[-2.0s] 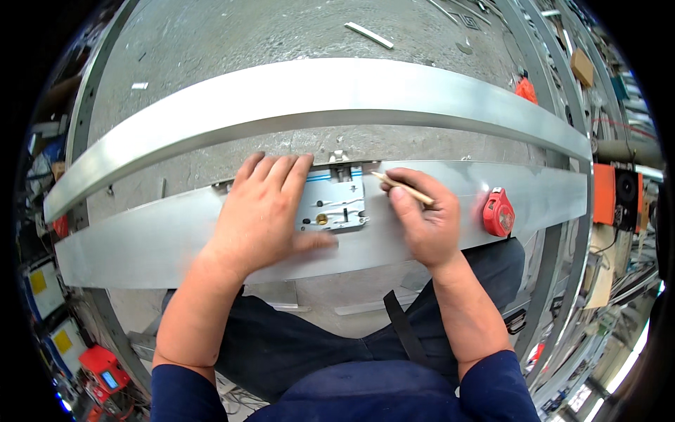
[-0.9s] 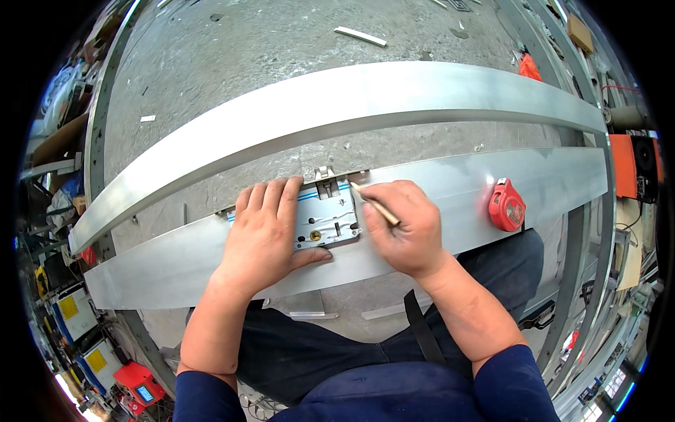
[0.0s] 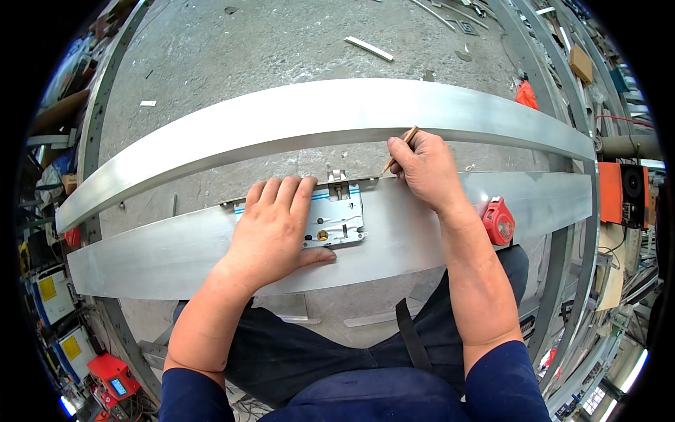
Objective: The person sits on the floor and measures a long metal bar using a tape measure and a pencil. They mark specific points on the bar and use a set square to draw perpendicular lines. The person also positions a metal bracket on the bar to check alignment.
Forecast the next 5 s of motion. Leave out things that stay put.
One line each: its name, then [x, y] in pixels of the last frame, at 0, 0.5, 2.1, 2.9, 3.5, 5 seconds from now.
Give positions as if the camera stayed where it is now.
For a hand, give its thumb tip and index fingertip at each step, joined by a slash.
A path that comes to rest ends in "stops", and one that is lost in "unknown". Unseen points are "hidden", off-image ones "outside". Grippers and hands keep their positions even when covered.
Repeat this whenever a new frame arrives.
silver mortise lock body: [317, 214] [319, 215] [302, 191] [297, 191] [297, 191] [329, 212]
wooden pencil: [399, 151] [401, 152] [229, 184] [215, 164] [226, 159] [424, 208]
left hand: [325, 257]/[310, 177] [325, 256]/[311, 177] [369, 229]/[357, 172] [363, 234]/[345, 177] [361, 239]/[339, 181] [328, 237]/[315, 185]
right hand: [390, 140]/[393, 161] [389, 141]/[394, 160] [230, 195]/[235, 186] [200, 157]/[216, 158] [212, 162]/[234, 166] [415, 212]/[405, 193]

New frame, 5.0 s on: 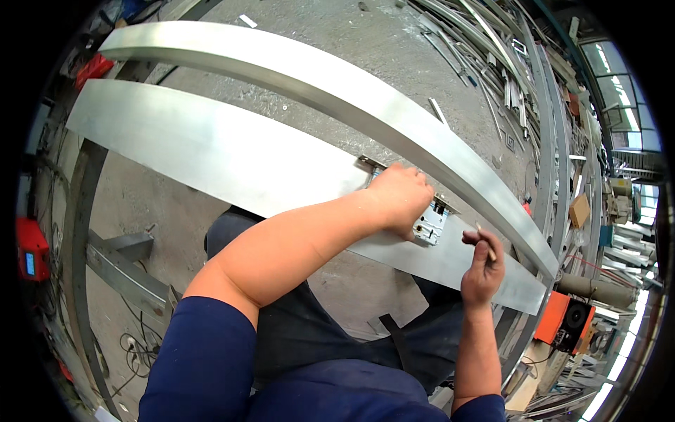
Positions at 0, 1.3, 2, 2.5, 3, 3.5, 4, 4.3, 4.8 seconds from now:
silver mortise lock body: [424, 216] [107, 251] [119, 267] [125, 279] [134, 294] stops
wooden pencil: [486, 243] hidden hidden [515, 337] [441, 322] [432, 303] [504, 209] [481, 228] [450, 212]
red tape measure: hidden hidden [500, 286] [514, 338] [435, 341] [420, 320] [344, 300] [326, 293] [329, 293]
left hand: [405, 232]/[417, 194] [123, 254]/[103, 249] [138, 261]/[127, 272] [155, 220]/[135, 200] [429, 311]/[431, 291] [431, 320]/[411, 273] [361, 264]/[355, 278] [334, 247]/[332, 262] [331, 248]/[332, 260]
right hand: [481, 242]/[478, 230] [475, 259]/[496, 249] [492, 284]/[507, 277] [508, 337]/[515, 328] [407, 344]/[438, 313] [414, 321]/[422, 298] [487, 207]/[496, 196] [473, 224]/[472, 209] [442, 207]/[433, 199]

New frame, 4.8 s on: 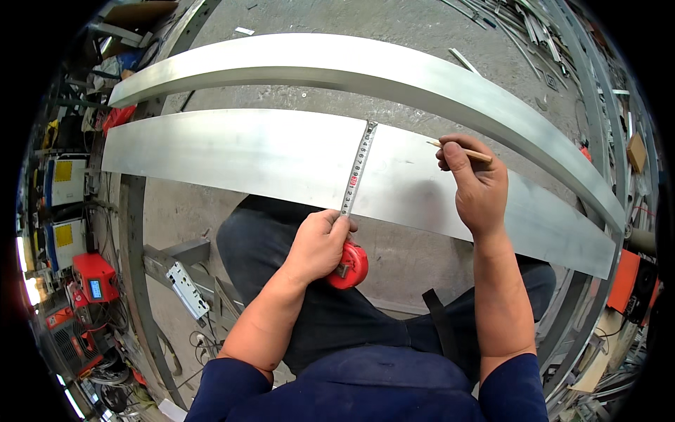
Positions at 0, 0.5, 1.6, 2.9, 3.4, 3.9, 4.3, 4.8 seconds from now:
wooden pencil: [462, 151] [407, 124] [390, 147] [394, 142] [516, 167] [472, 169] [461, 173] [453, 174]
red tape measure: [347, 265] [351, 265] [358, 267] [356, 266] [400, 270] [410, 274] stops
left hand: [345, 218]/[352, 230] [346, 218]/[352, 229] [347, 221]/[352, 227] [348, 220]/[351, 229] [404, 222]/[405, 236] [407, 230]/[408, 243] stops
right hand: [447, 146]/[439, 140] [390, 127]/[385, 126] [377, 154]/[379, 153] [381, 148]/[381, 148] [505, 161]/[497, 158] [460, 167]/[454, 167] [448, 172]/[445, 174] [439, 175]/[440, 176]

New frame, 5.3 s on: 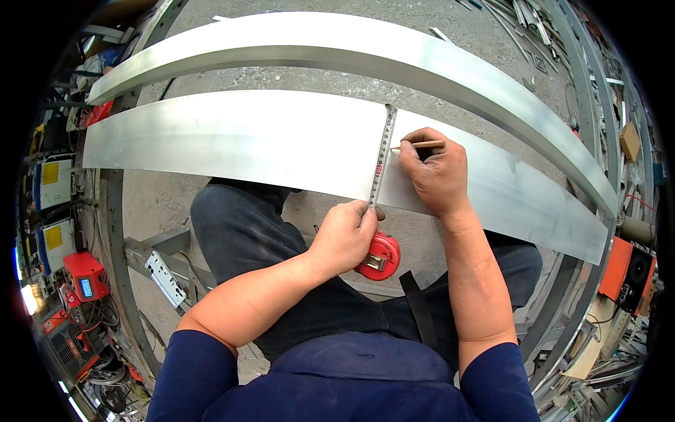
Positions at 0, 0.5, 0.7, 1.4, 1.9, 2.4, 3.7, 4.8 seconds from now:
wooden pencil: [418, 145] [419, 145] [430, 143] [489, 138] [486, 140] [392, 248] [534, 368] [462, 193]
red tape measure: [379, 256] [379, 257] [378, 255] [330, 255] [346, 237] [366, 258] [542, 230] [542, 230]
left hand: [373, 209]/[376, 219] [373, 209]/[376, 219] [373, 208]/[376, 218] [351, 189]/[355, 212] [358, 178]/[358, 203] [351, 182]/[366, 207] [276, 222]/[284, 224] [253, 278]/[255, 274]

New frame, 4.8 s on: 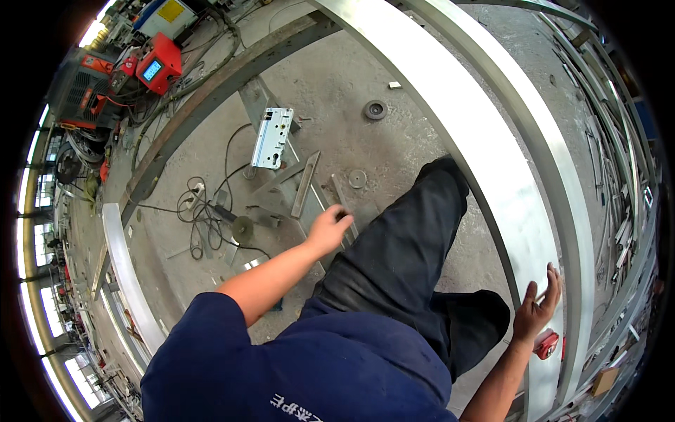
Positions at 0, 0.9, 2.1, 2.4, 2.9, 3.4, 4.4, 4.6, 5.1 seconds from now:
wooden pencil: [543, 294] [532, 292] hidden hidden hidden [527, 378] [548, 316] stops
wide flat aluminium bar: [498, 169] [498, 169] [508, 253] [516, 261] [495, 250] [484, 235] stops
thin metal straightedge strip: [343, 203] [347, 199] [364, 99] [370, 93] [362, 117] [496, 238] [510, 252] stops
left hand: [351, 217]/[349, 215] [358, 203]/[351, 205] [381, 73]/[381, 86] [392, 74]/[393, 82] [382, 95]/[382, 108] [491, 239]/[499, 232] [484, 195]/[495, 191] stops
right hand: [537, 286]/[550, 272] [524, 283]/[542, 274] [515, 365]/[509, 352] [528, 350]/[529, 344] [517, 371]/[517, 360] [534, 354]/[553, 354] [527, 309]/[535, 307] stops

